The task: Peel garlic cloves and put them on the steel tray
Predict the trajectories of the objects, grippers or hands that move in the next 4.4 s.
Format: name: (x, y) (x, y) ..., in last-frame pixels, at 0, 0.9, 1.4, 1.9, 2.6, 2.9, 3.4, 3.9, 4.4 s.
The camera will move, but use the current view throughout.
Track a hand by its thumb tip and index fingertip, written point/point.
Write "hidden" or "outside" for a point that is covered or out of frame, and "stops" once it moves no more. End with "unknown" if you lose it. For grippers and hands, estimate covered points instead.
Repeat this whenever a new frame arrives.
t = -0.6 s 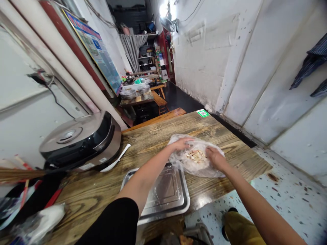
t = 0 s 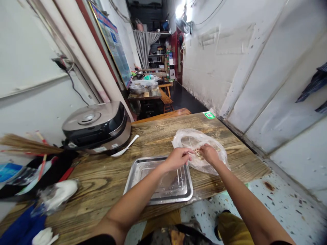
garlic clove: hidden hidden hidden hidden hidden hidden (204, 151) (170, 171) (167, 172)
left hand: (190, 156)/(195, 153) (193, 146)/(195, 144) (197, 155)/(198, 154) (202, 158)/(203, 157) (192, 159)/(194, 158) (191, 163)/(194, 161) (191, 165)/(194, 162) (171, 170)/(172, 171) (168, 171)/(168, 173)
right hand: (201, 150)/(201, 151) (250, 165)/(249, 165) unknown

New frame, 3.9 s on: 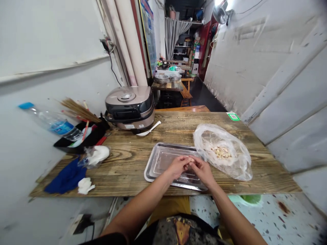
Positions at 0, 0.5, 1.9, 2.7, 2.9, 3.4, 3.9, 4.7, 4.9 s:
left hand: (193, 159)/(191, 161) (188, 160)/(188, 161) (187, 163)/(188, 165) (189, 161)/(190, 161) (189, 160)/(191, 161) (189, 160)/(191, 162) (188, 159)/(190, 161) (189, 159)/(185, 162) (190, 161)/(187, 158)
right hand: (191, 163)/(188, 156) (190, 165)/(185, 157) (193, 165)/(187, 161) (190, 161)/(186, 159) (191, 161)/(185, 160) (192, 162)/(186, 162) (191, 161)/(188, 160) stops

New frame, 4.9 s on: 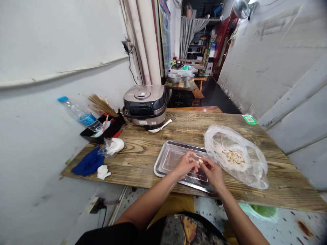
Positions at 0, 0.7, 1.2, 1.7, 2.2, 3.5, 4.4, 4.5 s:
left hand: (200, 161)/(196, 158) (204, 164)/(202, 165) (207, 165)/(205, 165) (205, 167)/(204, 167) (202, 165)/(203, 163) (202, 166)/(204, 163) (205, 163)/(205, 161) (206, 163)/(205, 161)
right hand: (200, 162)/(199, 159) (206, 165)/(205, 162) (206, 165)/(205, 166) (205, 168)/(204, 169) (204, 166)/(202, 167) (204, 168)/(203, 172) (207, 165)/(204, 167) (207, 166)/(205, 167)

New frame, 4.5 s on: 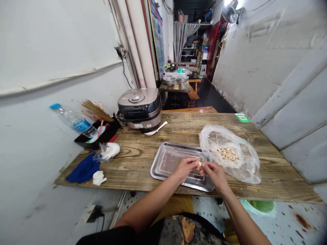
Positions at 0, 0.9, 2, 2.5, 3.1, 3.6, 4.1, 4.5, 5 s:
garlic clove: (200, 163) (202, 163) (219, 174) (207, 168) (203, 167) (204, 168) (202, 167) (200, 165) (201, 164)
left hand: (200, 162)/(200, 160) (202, 162)/(202, 162) (219, 176)/(222, 175) (206, 170)/(210, 168) (201, 169)/(206, 167) (201, 171)/(207, 168) (203, 169)/(204, 168) (200, 166)/(201, 165) (201, 166)/(201, 164)
right hand: (202, 164)/(200, 166) (201, 171)/(201, 174) (225, 178)/(221, 175) (210, 170)/(207, 170) (206, 169)/(203, 169) (205, 170)/(203, 172) (205, 167)/(204, 169) (202, 166)/(202, 168) (202, 166)/(202, 168)

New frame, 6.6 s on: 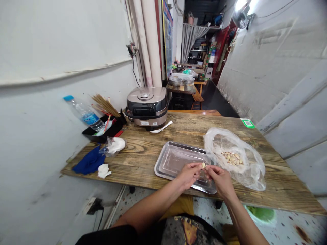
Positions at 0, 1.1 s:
right hand: (206, 167)/(204, 169) (201, 173)/(198, 174)

